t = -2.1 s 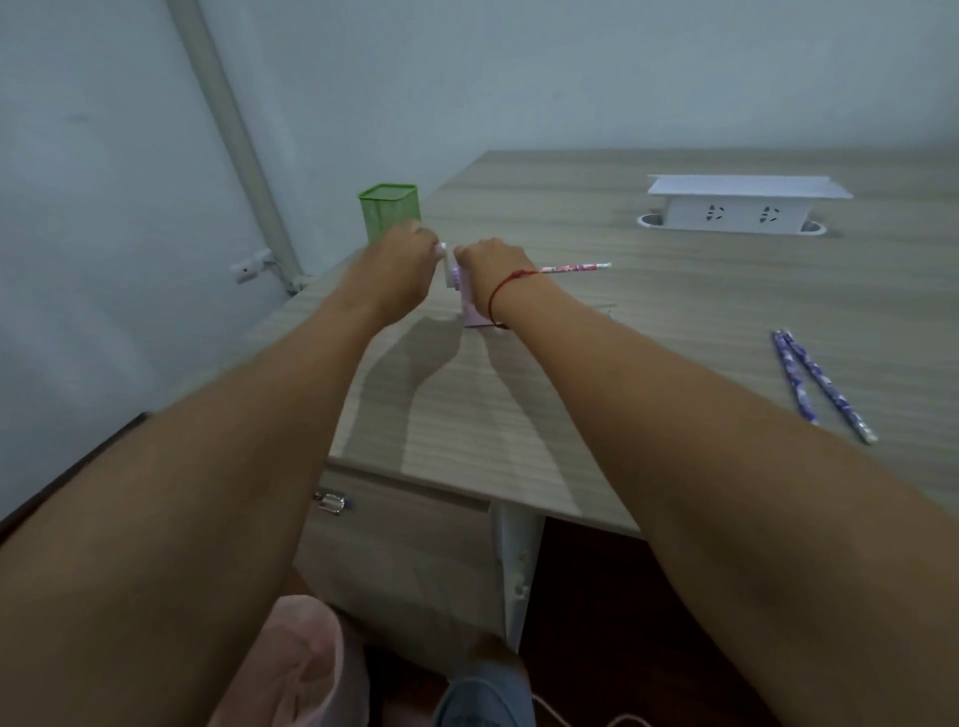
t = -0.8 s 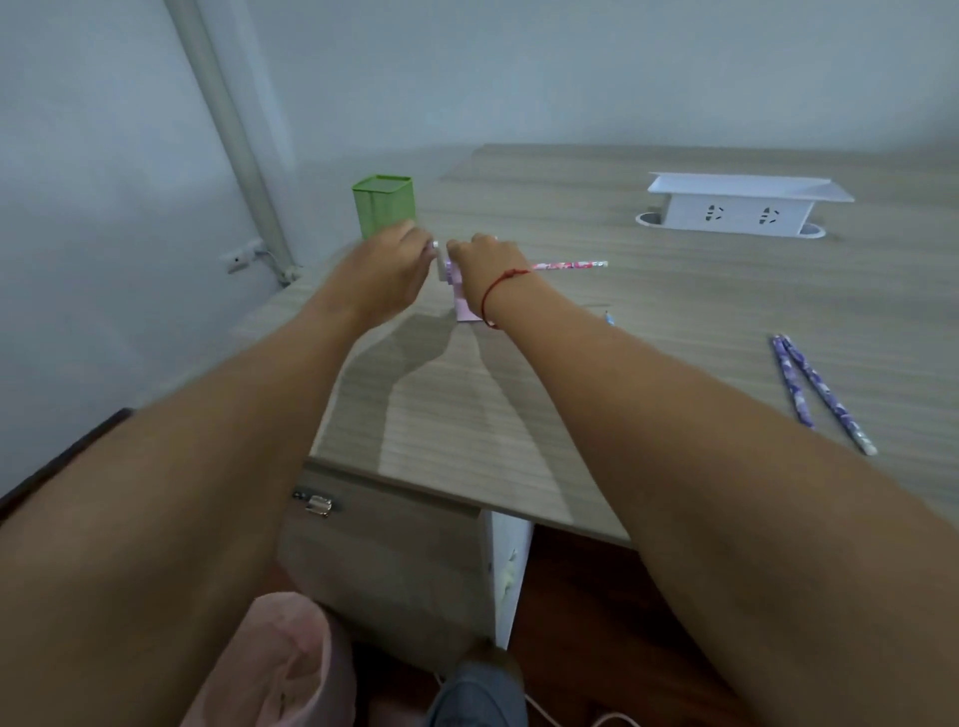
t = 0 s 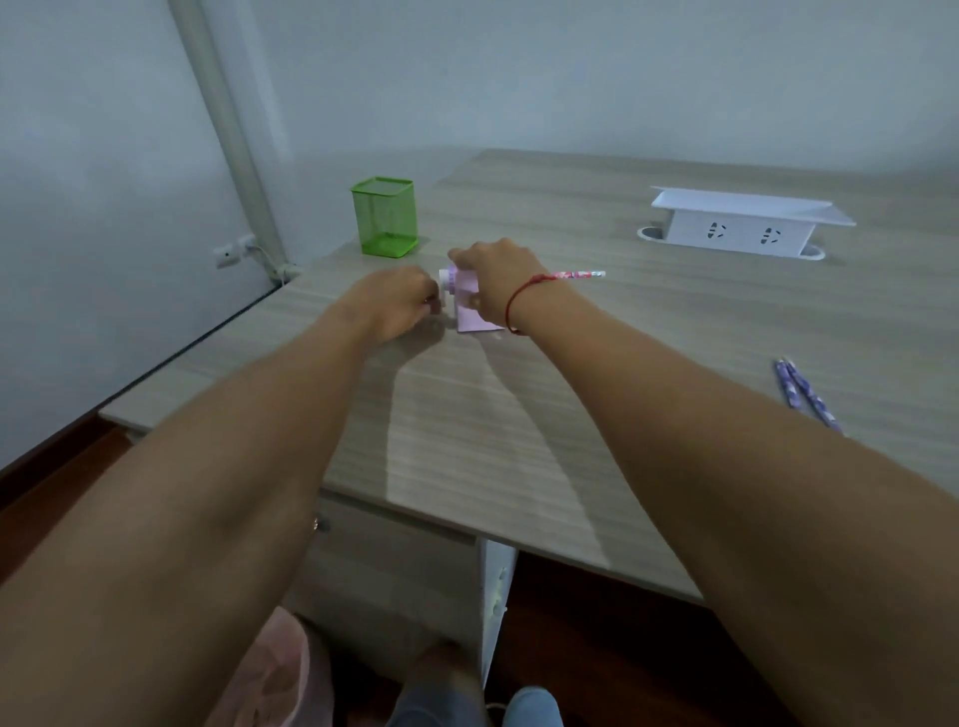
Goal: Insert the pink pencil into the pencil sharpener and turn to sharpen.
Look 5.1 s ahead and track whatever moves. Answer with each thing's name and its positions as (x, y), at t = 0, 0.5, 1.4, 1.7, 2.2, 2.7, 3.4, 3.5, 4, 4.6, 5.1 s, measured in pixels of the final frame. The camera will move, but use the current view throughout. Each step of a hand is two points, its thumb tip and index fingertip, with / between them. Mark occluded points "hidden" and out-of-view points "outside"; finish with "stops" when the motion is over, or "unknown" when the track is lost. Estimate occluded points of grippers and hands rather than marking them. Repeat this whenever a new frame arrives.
left hand: (427, 302)/(429, 303) (429, 254)/(414, 271) (428, 248)/(416, 265) (423, 252)/(411, 271) (417, 288)/(407, 306) (418, 242)/(410, 266) (421, 317)/(416, 324) (423, 316)/(414, 325) (395, 269)/(408, 270) (415, 298)/(405, 306) (416, 292)/(413, 303)

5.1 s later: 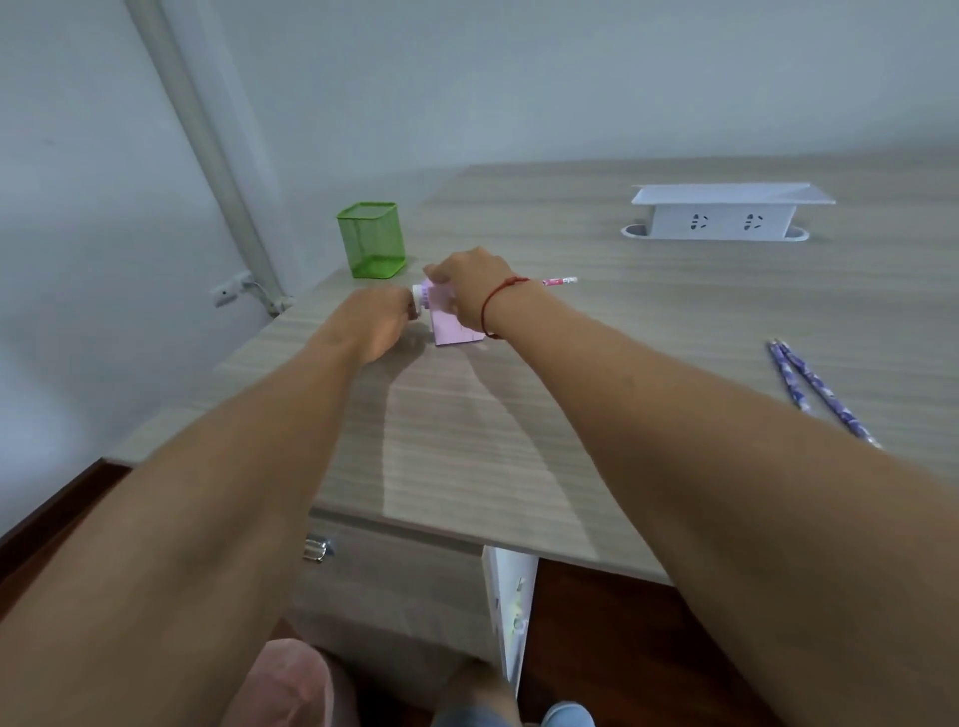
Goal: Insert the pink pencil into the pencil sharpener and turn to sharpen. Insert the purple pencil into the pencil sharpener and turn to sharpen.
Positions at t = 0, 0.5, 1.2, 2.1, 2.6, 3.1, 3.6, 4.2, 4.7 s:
pink hand-crank pencil sharpener: (450, 313) (445, 311) (450, 309) (474, 299) (471, 301) (482, 311) (492, 324) (502, 333) (501, 334)
pink patterned pencil: (545, 282) (545, 282) (545, 282) (499, 289) (545, 295) (623, 312) (648, 373) stops
purple patterned pencil: (793, 384) (793, 384) (793, 384) (793, 384) (793, 384) (793, 384) (806, 402) (820, 422) (615, 319)
left hand: (406, 309)/(404, 320) (403, 293)/(393, 306) (409, 319)/(402, 323) (478, 270)/(469, 276) (477, 270)/(470, 277) (482, 280)/(472, 283) (492, 293)/(479, 292) (500, 299)/(485, 302) (484, 287)/(486, 300)
right hand: (455, 285)/(439, 275) (441, 283)/(444, 277) (459, 286)/(441, 274) (513, 274)/(509, 272) (572, 280)/(557, 273) (618, 311)/(637, 315) (708, 330)/(698, 313) (789, 382)/(801, 396) (617, 310)/(607, 317)

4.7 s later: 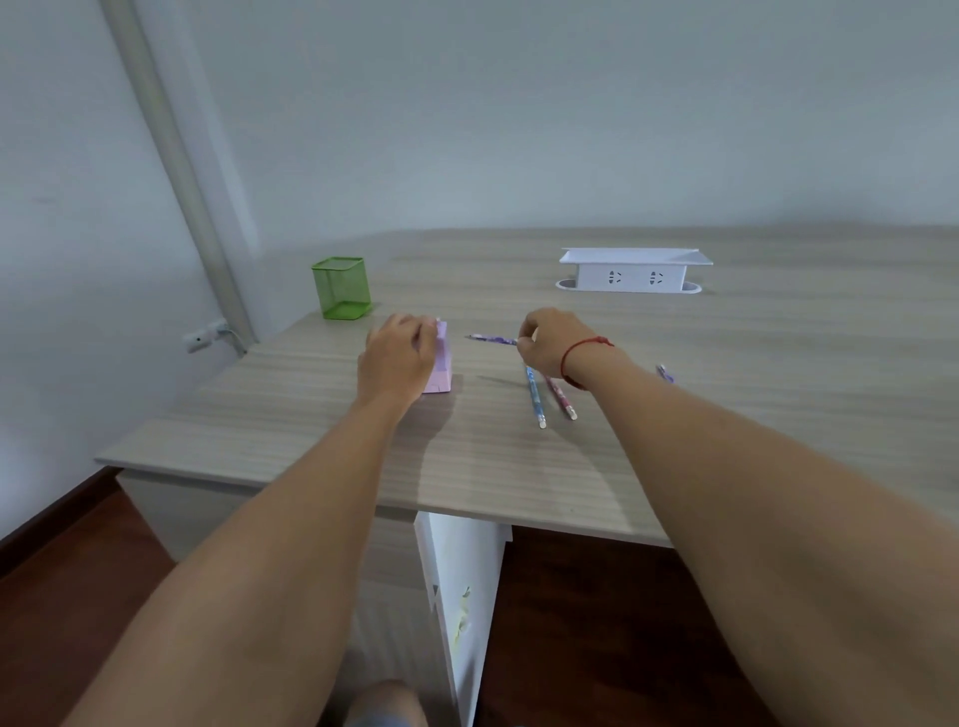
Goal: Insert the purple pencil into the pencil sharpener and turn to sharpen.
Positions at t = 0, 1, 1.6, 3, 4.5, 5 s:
pink hand-crank pencil sharpener: (439, 358) (435, 359) (427, 355) (406, 356) stops
purple patterned pencil: (517, 342) (481, 343) (474, 340) (476, 326) stops
left hand: (424, 320)/(428, 332) (418, 322)/(429, 324) (411, 311)/(425, 320) (365, 357)/(371, 362) (361, 328)/(366, 331) (359, 344)/(360, 345)
right hand: (524, 337)/(520, 344) (464, 329)/(471, 350) (464, 315)/(471, 318) (405, 341)/(402, 323) stops

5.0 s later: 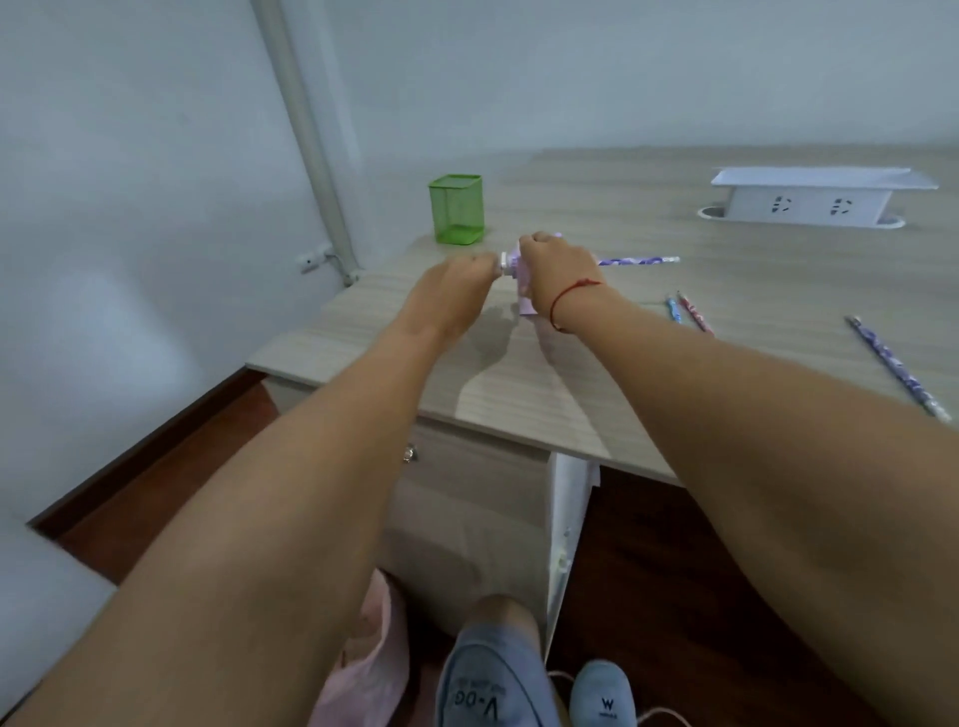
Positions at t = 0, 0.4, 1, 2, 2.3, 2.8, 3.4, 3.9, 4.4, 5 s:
left hand: (486, 269)/(486, 270) (493, 308)/(489, 314) (489, 230)/(482, 235) (474, 256)/(482, 262) (487, 226)/(481, 237) (486, 281)/(484, 287) (482, 237)/(480, 249) (484, 282)/(484, 285) (488, 272)/(488, 275) (490, 223)/(477, 238)
right hand: (534, 265)/(530, 249) (536, 266)/(530, 247) (533, 266)/(526, 251) (531, 269)/(521, 245) (532, 264)/(526, 248) (528, 262)/(523, 244) (529, 252)/(525, 238) stops

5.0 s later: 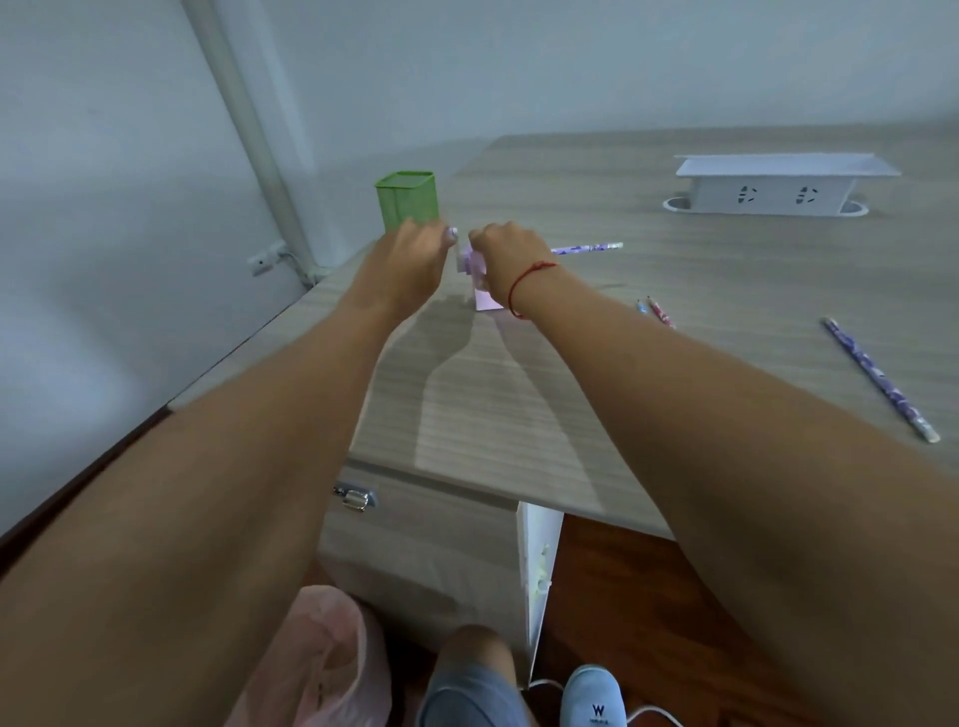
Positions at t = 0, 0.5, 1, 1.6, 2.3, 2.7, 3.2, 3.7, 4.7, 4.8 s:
left hand: (443, 233)/(430, 248) (451, 300)/(447, 305) (446, 256)/(435, 272) (448, 272)/(436, 275) (440, 263)/(442, 269) (428, 260)/(423, 266) (444, 274)/(446, 275) (428, 243)/(414, 264) (448, 255)/(435, 263) (446, 293)/(441, 297)

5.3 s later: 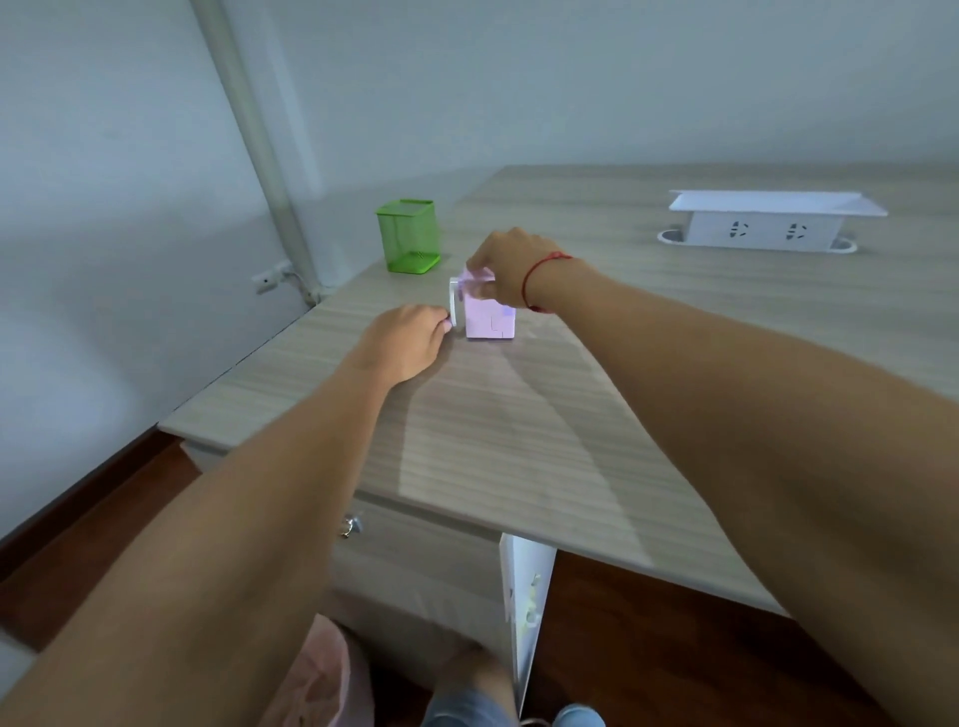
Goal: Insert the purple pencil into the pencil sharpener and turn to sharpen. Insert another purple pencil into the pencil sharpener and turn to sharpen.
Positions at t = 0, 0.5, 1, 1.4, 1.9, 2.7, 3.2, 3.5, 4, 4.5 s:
pink hand-crank pencil sharpener: (487, 306) (486, 308) (499, 310) (498, 311) (500, 312) (508, 313) (516, 319) (528, 325) (537, 331) (536, 329)
purple patterned pencil: (557, 279) (557, 279) (557, 296) (560, 299) (571, 304) (658, 310) (726, 397) (736, 412) stops
purple patterned pencil: (850, 399) (850, 399) (850, 399) (850, 399) (850, 399) (850, 399) (850, 399) (817, 379) (764, 349) (647, 319)
left hand: (443, 319)/(438, 330) (426, 280)/(431, 279) (497, 280)/(499, 281) (501, 281)/(498, 291) (504, 282)/(502, 288) (515, 282)/(513, 291) (528, 292)/(517, 295) (538, 297)/(528, 285) (549, 300)/(538, 289) (527, 290)/(537, 291)
right hand: (471, 282)/(481, 284) (508, 309)/(507, 231) (554, 282)/(535, 283) (565, 282)/(549, 286) (575, 285)/(562, 288) (667, 298)/(659, 295) (689, 355)/(701, 357) (826, 359)/(814, 342) (764, 344)/(763, 345) (635, 308)/(623, 314)

